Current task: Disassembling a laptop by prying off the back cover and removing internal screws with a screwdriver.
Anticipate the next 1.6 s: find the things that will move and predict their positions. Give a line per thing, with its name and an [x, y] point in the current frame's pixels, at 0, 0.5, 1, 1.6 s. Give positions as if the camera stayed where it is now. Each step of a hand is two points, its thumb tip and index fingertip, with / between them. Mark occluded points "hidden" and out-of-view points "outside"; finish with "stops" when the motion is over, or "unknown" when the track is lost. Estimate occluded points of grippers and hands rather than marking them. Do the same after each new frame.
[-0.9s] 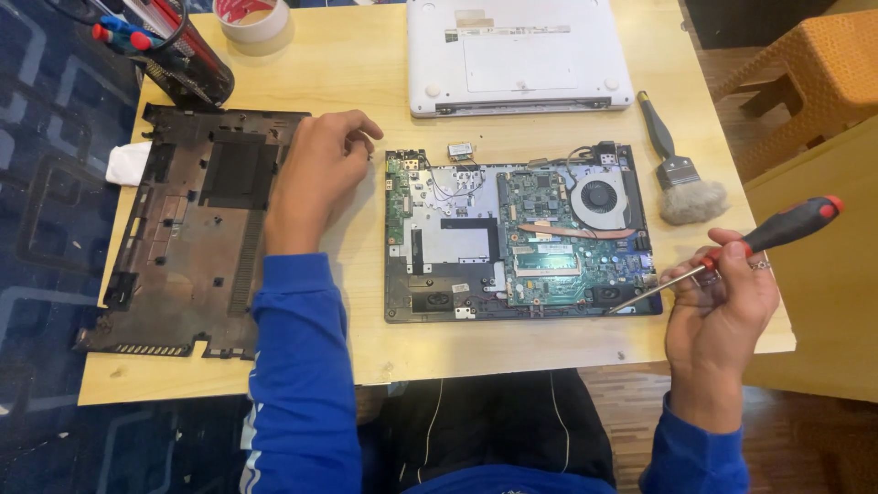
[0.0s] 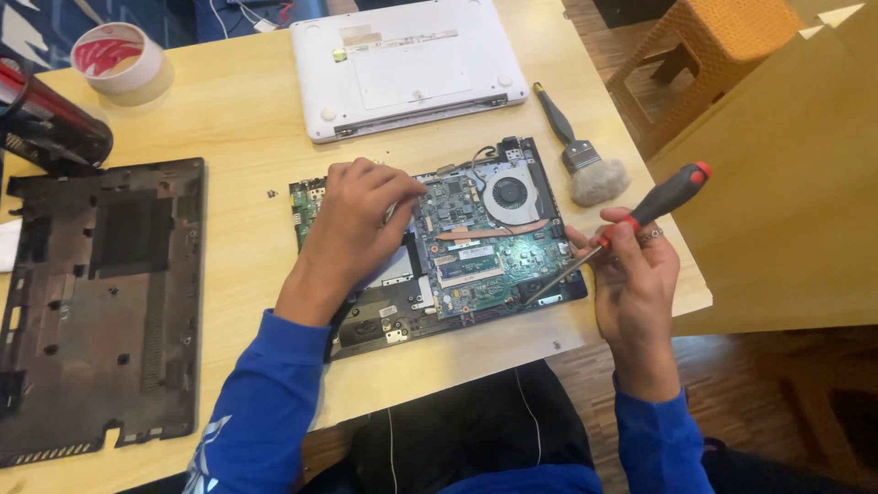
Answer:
screwdriver with black and red handle: [632, 224] [637, 197] [567, 97] [544, 101]
left hand: [414, 199]/[424, 195] [449, 218]/[460, 205] [457, 223]/[467, 201] [446, 211]/[457, 201]
right hand: [622, 222]/[607, 211] [621, 200]/[607, 191] [548, 98]/[541, 97] [532, 104]/[518, 107]

